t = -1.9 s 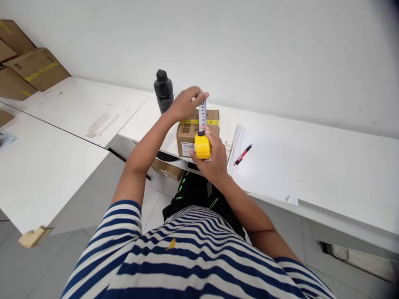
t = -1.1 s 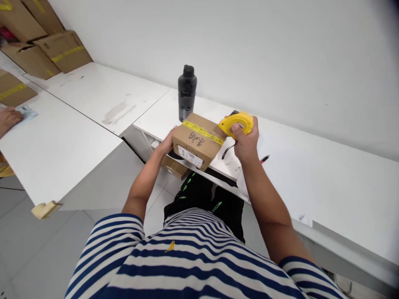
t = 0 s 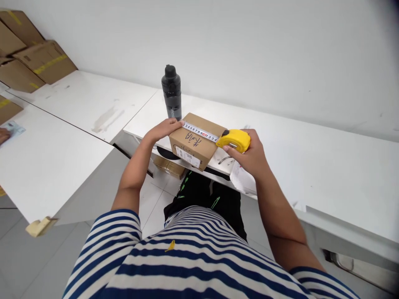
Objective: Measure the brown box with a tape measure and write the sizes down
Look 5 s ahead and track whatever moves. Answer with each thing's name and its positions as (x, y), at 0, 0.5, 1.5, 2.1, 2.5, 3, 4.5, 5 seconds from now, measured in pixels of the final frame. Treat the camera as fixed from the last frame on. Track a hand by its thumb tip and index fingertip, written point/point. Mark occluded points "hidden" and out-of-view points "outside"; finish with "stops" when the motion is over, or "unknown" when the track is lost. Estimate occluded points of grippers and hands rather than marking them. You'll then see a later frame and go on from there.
yellow tape measure: (235, 140) (244, 114) (226, 185) (230, 185) (230, 186) (230, 185) (230, 187) (234, 187)
red and black pen: (252, 157) (252, 157) (254, 147) (273, 164) (272, 164) (275, 164) (279, 165) (259, 162)
left hand: (184, 123)/(180, 130) (175, 99)/(165, 115) (233, 200)/(236, 170) (236, 198)/(239, 173) (237, 199)/(240, 173) (236, 199)/(239, 173) (235, 200)/(239, 174) (241, 203)/(240, 174)
right hand: (222, 149)/(235, 137) (231, 131)/(241, 106) (263, 150)/(257, 149) (251, 156)/(259, 169) (251, 158)/(258, 169) (253, 158)/(260, 170) (258, 157)/(255, 166) (241, 183)/(250, 159)

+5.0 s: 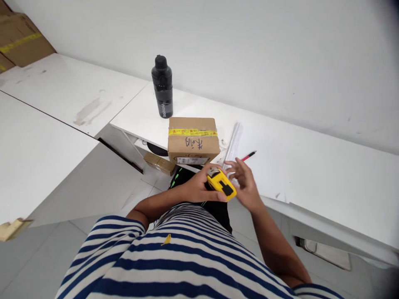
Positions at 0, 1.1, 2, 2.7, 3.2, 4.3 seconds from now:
yellow tape measure: (221, 184) (247, 142) (232, 129) (192, 160) (202, 154) (220, 150)
left hand: (227, 200)/(227, 171) (161, 142)/(154, 150) (171, 130)/(162, 139) (196, 117)/(192, 120) (200, 105)/(196, 109) (178, 147)/(167, 125)
right hand: (228, 180)/(237, 157) (244, 153)/(259, 131) (232, 139)/(236, 120) (186, 158)/(182, 156) (195, 159)/(213, 139) (208, 161)/(234, 138)

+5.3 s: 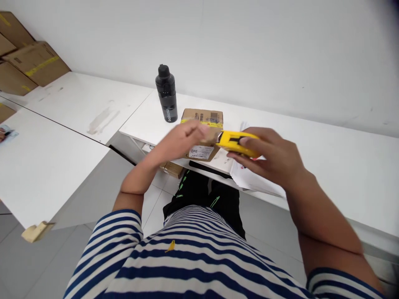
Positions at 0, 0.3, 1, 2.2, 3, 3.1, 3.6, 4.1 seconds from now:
yellow tape measure: (239, 143) (236, 151) (243, 127) (220, 119) (233, 178) (236, 174) (234, 179) (233, 181)
red and black pen: (253, 159) (253, 159) (253, 159) (253, 159) (253, 159) (253, 159) (271, 171) (270, 167)
left hand: (207, 124)/(195, 138) (213, 137)/(192, 146) (190, 121)/(188, 114) (161, 119)/(169, 111) (236, 186)/(235, 173) (238, 182)/(238, 169) (237, 186)/(238, 170) (235, 189)/(237, 174)
right hand: (233, 155)/(238, 143) (232, 162)/(230, 153) (237, 134)/(233, 124) (222, 129)/(210, 118) (277, 161)/(266, 147) (278, 158)/(267, 146) (259, 155)/(248, 158) (246, 158)/(249, 170)

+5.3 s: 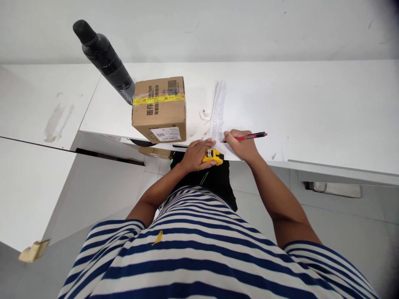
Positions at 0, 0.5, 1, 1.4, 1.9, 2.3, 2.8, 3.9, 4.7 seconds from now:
yellow tape measure: (213, 157) (214, 157) (214, 157) (212, 158) (198, 158) (173, 159) (214, 84) (158, 145) (155, 133)
red and black pen: (246, 136) (249, 139) (251, 135) (240, 135) (228, 135) stops
left hand: (216, 164)/(214, 146) (216, 165)/(215, 149) (216, 164)/(215, 149) (217, 163)/(215, 147) (198, 175)/(203, 147) (161, 172)/(167, 163) (116, 103)/(107, 119) (158, 70)/(157, 82) (158, 81)/(158, 87)
right hand: (222, 132)/(227, 144) (223, 133)/(226, 144) (225, 131)/(228, 143) (238, 125)/(238, 118) (190, 190)/(201, 152) (175, 167)/(166, 146) (211, 100)/(220, 68) (135, 159)/(144, 130) (132, 149)/(143, 119)

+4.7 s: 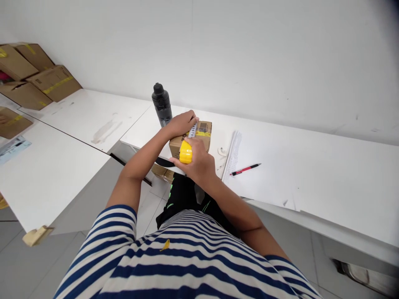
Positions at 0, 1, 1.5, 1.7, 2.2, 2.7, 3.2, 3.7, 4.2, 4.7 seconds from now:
yellow tape measure: (186, 152) (183, 155) (184, 155) (184, 154) (185, 154) (185, 154) (208, 146) (184, 121) (175, 124) (210, 131)
left hand: (197, 119)/(195, 122) (198, 116)/(195, 120) (198, 119)/(196, 117) (198, 118)/(196, 118) (198, 118)/(197, 119) (198, 118)/(196, 120) (191, 109)/(192, 116) (160, 128)/(163, 128) (158, 122)/(155, 133) (167, 136)/(161, 140)
right hand: (170, 158)/(184, 139) (170, 160)/(181, 142) (170, 160)/(182, 141) (170, 160)/(182, 141) (171, 160)/(183, 140) (173, 159)/(184, 141) (196, 151)/(210, 131) (183, 134)/(185, 114) (178, 139)/(176, 117) (210, 141)/(213, 128)

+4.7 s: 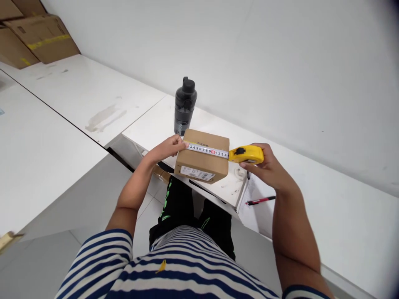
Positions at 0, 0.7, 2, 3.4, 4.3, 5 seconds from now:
yellow tape measure: (246, 154) (271, 207) (235, 211) (236, 214) (234, 211) (244, 224)
red and black pen: (260, 200) hidden (296, 207) (288, 203) (290, 203) (278, 202)
left hand: (189, 146)/(179, 148) (218, 194)/(203, 190) (235, 216)/(237, 208) (235, 217)/(236, 208) (233, 215)/(236, 207) (254, 246)/(247, 220)
right hand: (242, 165)/(247, 149) (256, 215)/(276, 195) (292, 192)/(269, 189) (263, 191)/(260, 199) (264, 188)/(264, 201) (270, 188)/(264, 186)

